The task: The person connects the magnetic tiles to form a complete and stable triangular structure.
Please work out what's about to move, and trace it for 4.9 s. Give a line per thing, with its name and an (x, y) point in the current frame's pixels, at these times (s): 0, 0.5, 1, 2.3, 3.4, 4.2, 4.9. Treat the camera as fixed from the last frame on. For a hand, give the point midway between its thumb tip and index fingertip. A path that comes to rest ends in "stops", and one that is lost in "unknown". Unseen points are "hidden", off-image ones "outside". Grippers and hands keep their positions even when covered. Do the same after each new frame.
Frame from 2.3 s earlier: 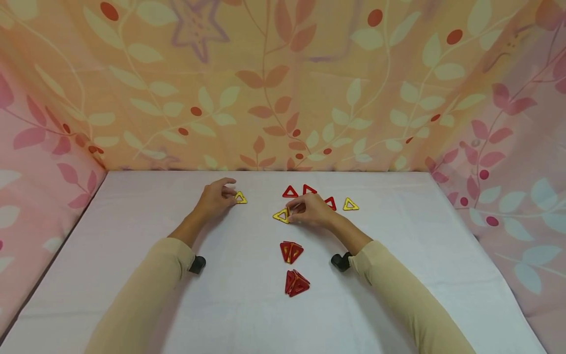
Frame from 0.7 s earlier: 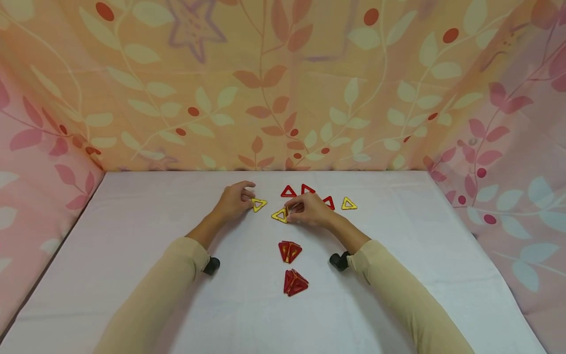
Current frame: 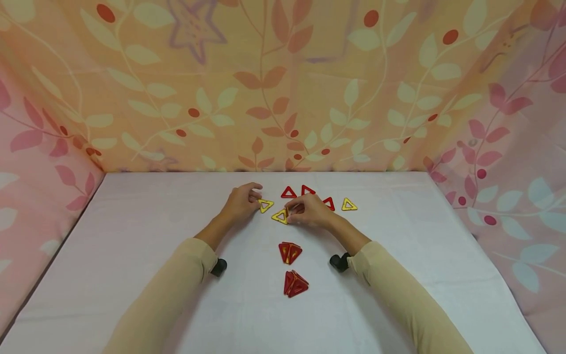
yellow and red triangular magnetic tile: (265, 206) (269, 206) (271, 207) (275, 208) (277, 210) stops
left hand: (261, 197) (265, 198) (267, 199) (271, 198) (279, 208) stops

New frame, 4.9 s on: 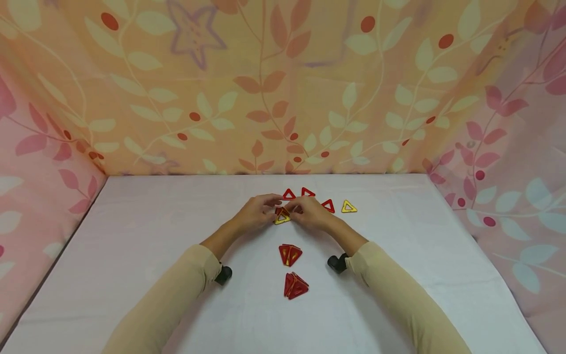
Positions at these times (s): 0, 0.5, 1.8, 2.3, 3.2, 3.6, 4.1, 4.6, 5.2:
yellow and red triangular magnetic tile: hidden hidden hidden (340, 231) (336, 228) (324, 226) (313, 224) (304, 223) (299, 223)
right hand: (285, 214) (286, 214) (288, 214) (330, 219) (337, 229) (325, 228) (313, 226) (305, 224) (300, 225)

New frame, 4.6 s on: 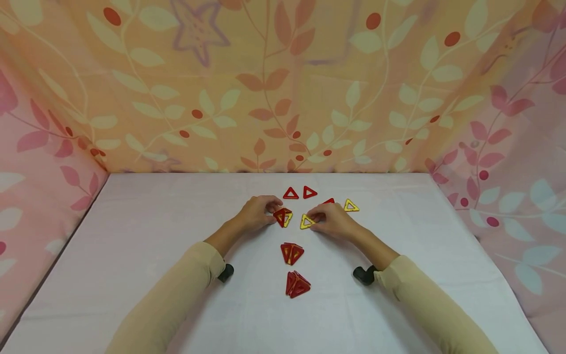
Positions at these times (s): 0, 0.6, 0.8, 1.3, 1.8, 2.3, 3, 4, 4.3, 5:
yellow and red triangular magnetic tile: (306, 222) (301, 222) (299, 222) (294, 221) (294, 221) (294, 219) (290, 217) stops
right hand: (307, 223) (302, 224) (300, 224) (295, 223) (295, 223) (295, 220) (289, 213) stops

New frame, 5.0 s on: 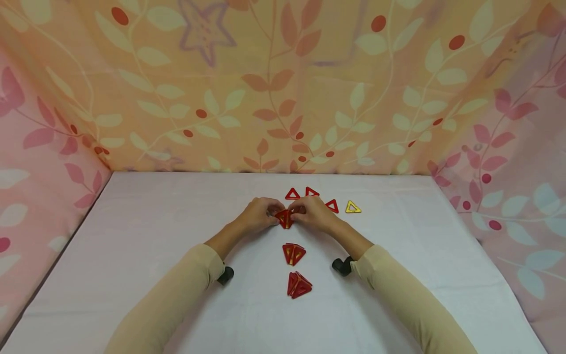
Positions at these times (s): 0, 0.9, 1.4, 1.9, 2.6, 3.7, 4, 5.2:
yellow and red triangular magnetic tile: (282, 218) (285, 222) (285, 227) (285, 232) stops
yellow triangular magnetic tile: (286, 222) (288, 225) (288, 229) (289, 234) stops
yellow and red triangular magnetic tile: (289, 218) (292, 222) (292, 227) (293, 232) stops
left hand: (281, 217) (283, 219) (283, 225) (282, 229) (278, 208) (282, 195) (285, 195) (287, 193)
right hand: (288, 215) (292, 219) (293, 225) (294, 229) (306, 206) (314, 193) (313, 192) (306, 190)

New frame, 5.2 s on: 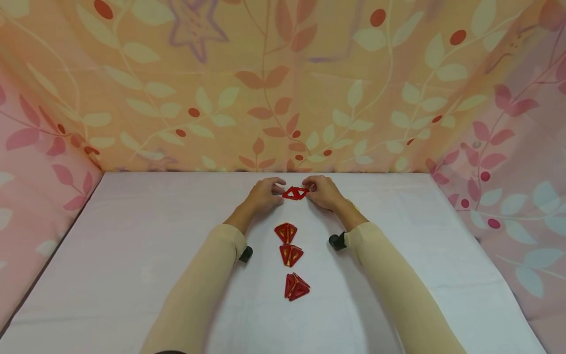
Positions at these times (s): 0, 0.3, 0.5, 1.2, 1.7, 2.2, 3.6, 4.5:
red triangular magnetic tile: (301, 193) (300, 193) (300, 194) (298, 198) (297, 201) stops
right hand: (303, 189) (303, 190) (302, 191) (299, 198) (297, 202) (297, 204) (297, 205) (301, 203)

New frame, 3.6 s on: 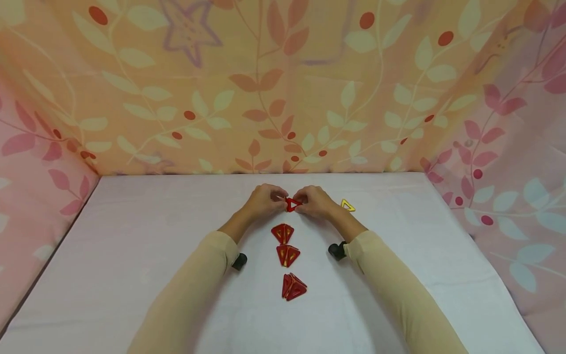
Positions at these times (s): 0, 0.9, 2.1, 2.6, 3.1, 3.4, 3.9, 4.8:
red triangular magnetic tile: hidden hidden (324, 203) (317, 199) (311, 199) (308, 198) (304, 197) (300, 196)
right hand: (293, 205) (297, 203) (326, 203) (317, 200) (314, 196) (312, 195) (307, 194) (303, 194)

